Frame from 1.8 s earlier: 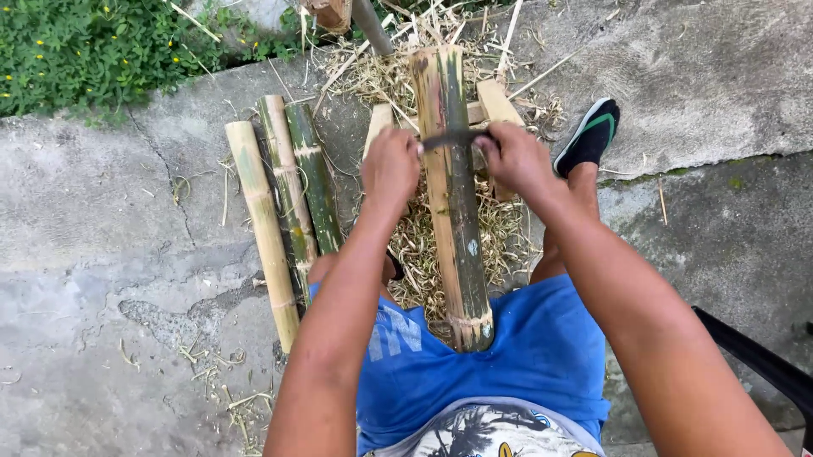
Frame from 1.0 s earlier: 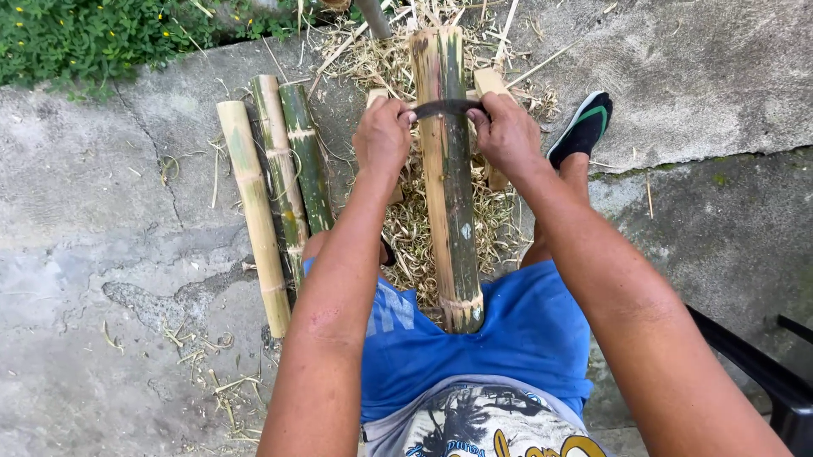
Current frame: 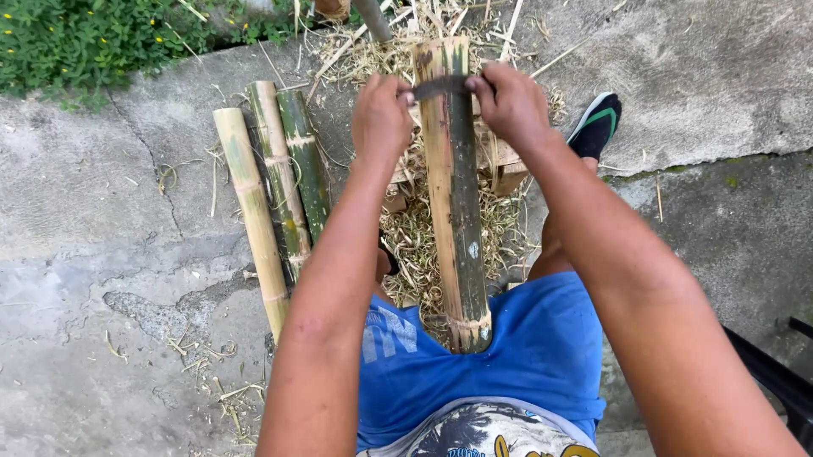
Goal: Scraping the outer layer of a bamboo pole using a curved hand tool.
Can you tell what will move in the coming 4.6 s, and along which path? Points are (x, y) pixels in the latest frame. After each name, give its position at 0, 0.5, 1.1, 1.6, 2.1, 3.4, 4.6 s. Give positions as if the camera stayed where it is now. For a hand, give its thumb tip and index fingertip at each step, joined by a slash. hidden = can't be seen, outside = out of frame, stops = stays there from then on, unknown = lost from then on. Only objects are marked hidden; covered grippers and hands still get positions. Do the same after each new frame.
curved metal scraping blade: (441, 85) (444, 100) (446, 200) (448, 125) (446, 230) (440, 85) (426, 44)
left hand: (408, 96)/(406, 101) (411, 110)/(410, 117) (417, 212)/(416, 213) (413, 131)/(412, 132) (411, 242)/(413, 244) (404, 88)/(401, 95) (391, 46)/(389, 48)
right hand: (472, 81)/(487, 101) (471, 98)/(491, 109) (472, 197)/(487, 201) (472, 123)/(493, 133) (470, 225)/(484, 229) (469, 84)/(487, 105) (453, 48)/(471, 73)

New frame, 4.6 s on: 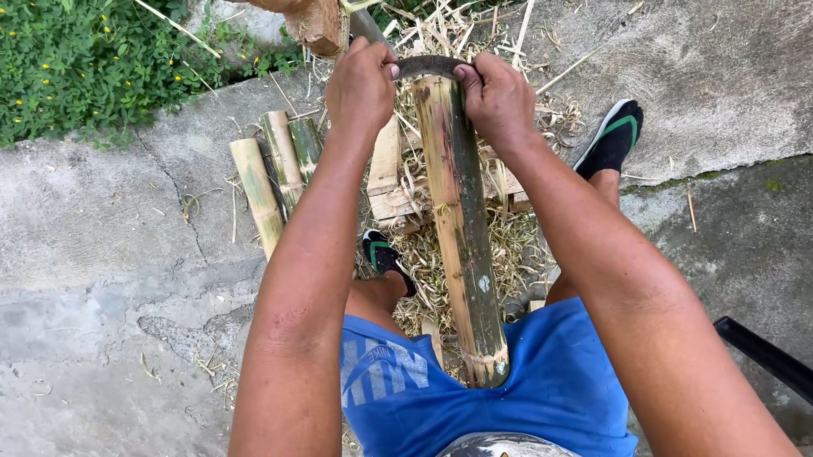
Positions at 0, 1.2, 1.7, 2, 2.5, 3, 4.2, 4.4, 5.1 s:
curved metal scraping blade: (429, 63) (427, 79) (428, 90) (443, 156) (452, 200) (449, 101) (459, 179) (460, 207) (486, 316)
left hand: (393, 69)/(392, 71) (393, 85)/(391, 91) (393, 95)/(392, 99) (407, 162)/(407, 168) (412, 209)/(415, 212) (412, 107)/(409, 112) (428, 184)/(426, 181) (426, 210)/(427, 211) (454, 324)/(456, 323)
right hand: (457, 65)/(479, 88) (457, 75)/(478, 90) (454, 85)/(477, 102) (467, 158)/(490, 166) (479, 195)/(496, 199) (476, 101)/(495, 113) (484, 180)/(504, 183) (483, 206)/(504, 209) (509, 317)/(525, 318)

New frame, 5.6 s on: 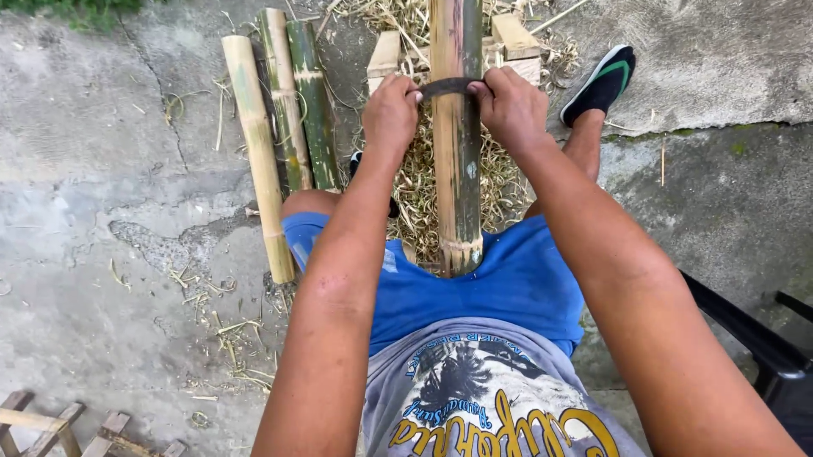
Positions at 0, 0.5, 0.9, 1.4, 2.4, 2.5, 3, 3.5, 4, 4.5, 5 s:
curved metal scraping blade: (447, 85) (453, 170) (458, 226) (458, 109) (464, 208) (463, 231) (450, 126) (452, 167) (460, 252) (447, 129) (444, 188)
left hand: (415, 97)/(412, 99) (423, 174)/(421, 175) (432, 231)/(428, 230) (437, 108)/(429, 113) (443, 201)/(434, 206) (444, 223)/(435, 229) (431, 118)/(427, 118) (429, 161)/(427, 160) (440, 247)/(437, 245) (427, 122)/(423, 123) (423, 182)/(422, 183)
right hand: (472, 84)/(490, 90) (475, 170)/(494, 176) (482, 226)/(497, 229) (479, 110)/(492, 111) (481, 211)/(494, 216) (483, 233)/(498, 238) (466, 127)/(482, 131) (467, 170)/(484, 173) (473, 257)/(488, 260) (461, 134)/(479, 139) (457, 192)/(474, 196)

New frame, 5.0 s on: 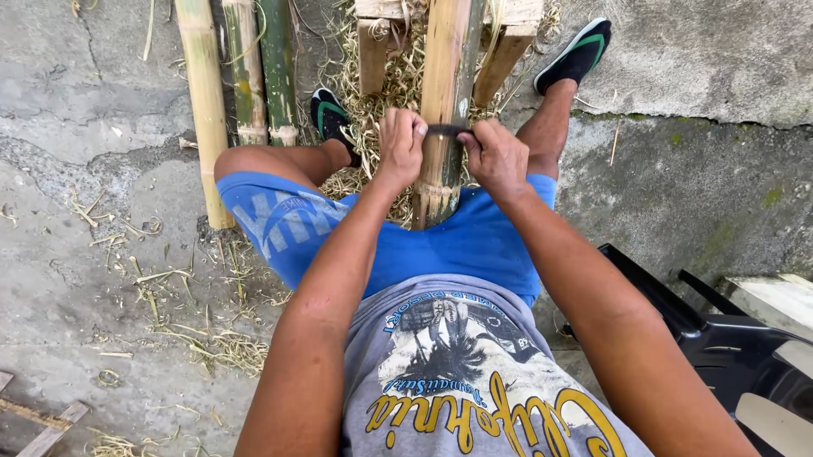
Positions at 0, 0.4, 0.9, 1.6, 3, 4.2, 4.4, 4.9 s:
curved metal scraping blade: (445, 129) (441, 204) (467, 50) (459, 163) (470, 85) (464, 56) (466, 48) (454, 173)
left hand: (421, 123)/(419, 125) (421, 195)/(416, 192) (442, 38)/(441, 41) (437, 155)/(433, 155) (444, 75)/(438, 79) (442, 51)/(434, 53) (440, 45)/(431, 46) (431, 169)/(423, 172)
right hand: (461, 133)/(478, 139) (458, 204)/(473, 212) (487, 54)/(498, 63) (475, 167)/(489, 174) (488, 86)/(500, 93) (487, 58)/(501, 68) (487, 47)/(502, 55) (471, 178)/(486, 182)

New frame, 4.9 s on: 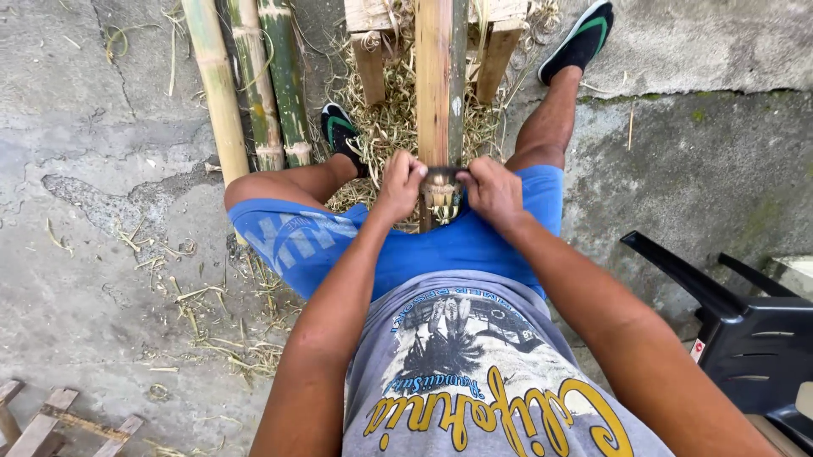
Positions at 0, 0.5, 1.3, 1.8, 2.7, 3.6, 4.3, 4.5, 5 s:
curved metal scraping blade: (443, 170) (442, 141) (453, 15) (448, 145) (447, 18) (441, 145) (438, 35) (440, 52) (442, 132)
left hand: (423, 168)/(415, 172) (422, 139)/(413, 140) (428, 8)/(424, 9) (424, 141)/(421, 142) (422, 18)/(421, 16) (420, 140)/(418, 139) (413, 25)/(409, 28) (414, 43)/(412, 45) (420, 124)/(418, 126)
right hand: (458, 174)/(474, 176) (458, 142)/(471, 147) (469, 15)/(484, 29) (462, 146)/(475, 150) (465, 24)/(475, 36) (459, 147)/(470, 152) (457, 37)/(465, 47) (456, 56)/(467, 65) (456, 135)/(466, 143)

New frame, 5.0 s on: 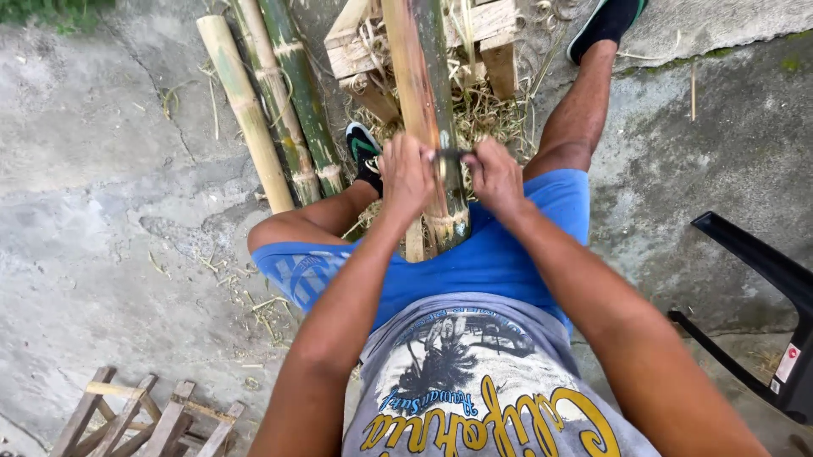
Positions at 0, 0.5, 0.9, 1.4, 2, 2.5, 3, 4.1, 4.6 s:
curved metal scraping blade: (451, 155) (448, 217) (434, 65) (444, 94) (446, 194) (441, 72) (445, 117) (454, 193) (454, 208)
left hand: (426, 152)/(425, 154) (429, 225)/(424, 225) (407, 62)/(404, 64) (415, 91)/(414, 92) (429, 194)/(423, 194) (416, 68)/(410, 68) (422, 114)/(417, 112) (437, 196)/(431, 191) (434, 213)/(428, 208)
right hand: (467, 155)/(480, 161) (465, 218)/(476, 214) (451, 66)/(467, 74) (459, 96)/(470, 101) (468, 188)/(476, 190) (458, 76)/(468, 79) (458, 122)/(470, 124) (468, 193)/(478, 195) (466, 207)/(473, 207)

